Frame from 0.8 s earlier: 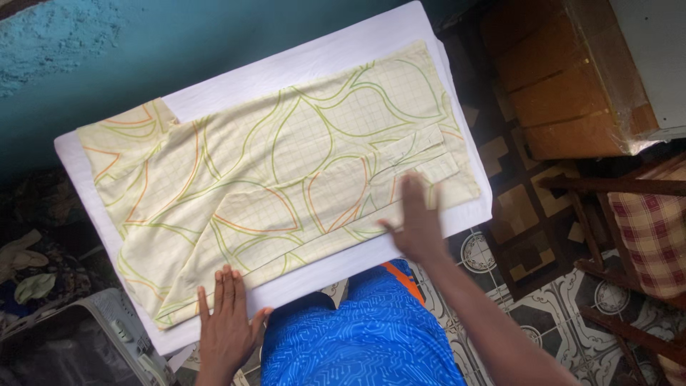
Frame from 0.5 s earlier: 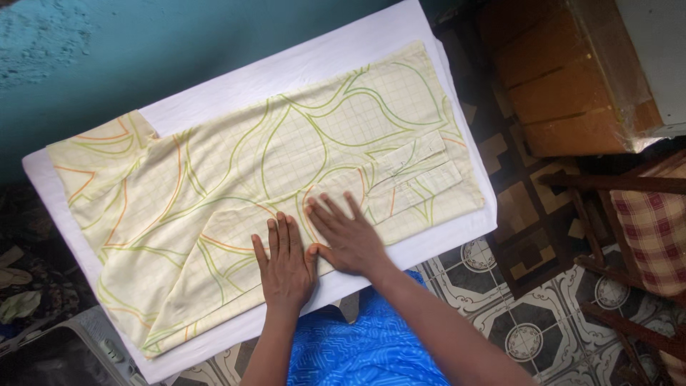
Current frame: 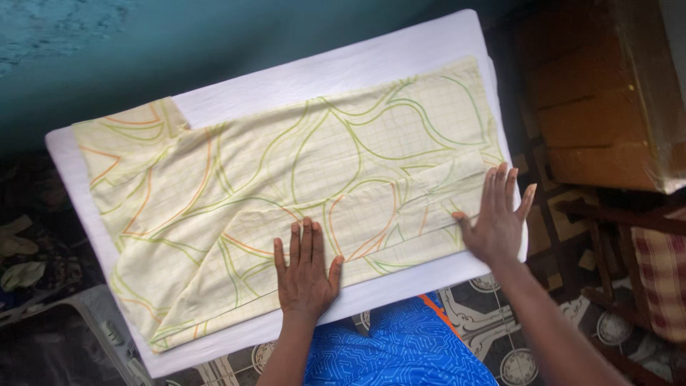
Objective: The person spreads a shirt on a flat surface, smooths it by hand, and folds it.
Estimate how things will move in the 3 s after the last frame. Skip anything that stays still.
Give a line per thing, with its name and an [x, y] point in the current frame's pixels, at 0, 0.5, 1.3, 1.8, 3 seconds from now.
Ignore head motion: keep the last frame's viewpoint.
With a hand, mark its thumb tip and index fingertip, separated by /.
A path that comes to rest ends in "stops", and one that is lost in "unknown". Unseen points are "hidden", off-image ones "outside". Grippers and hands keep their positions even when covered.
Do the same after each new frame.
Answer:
left hand: [338, 256]/[312, 223] [337, 253]/[312, 219] [303, 270]/[279, 233] [188, 316]/[157, 296] [87, 200]/[88, 199]
right hand: [443, 215]/[482, 169] [411, 216]/[435, 163] [328, 254]/[342, 207] [332, 255]/[346, 209] [400, 149]/[402, 134]

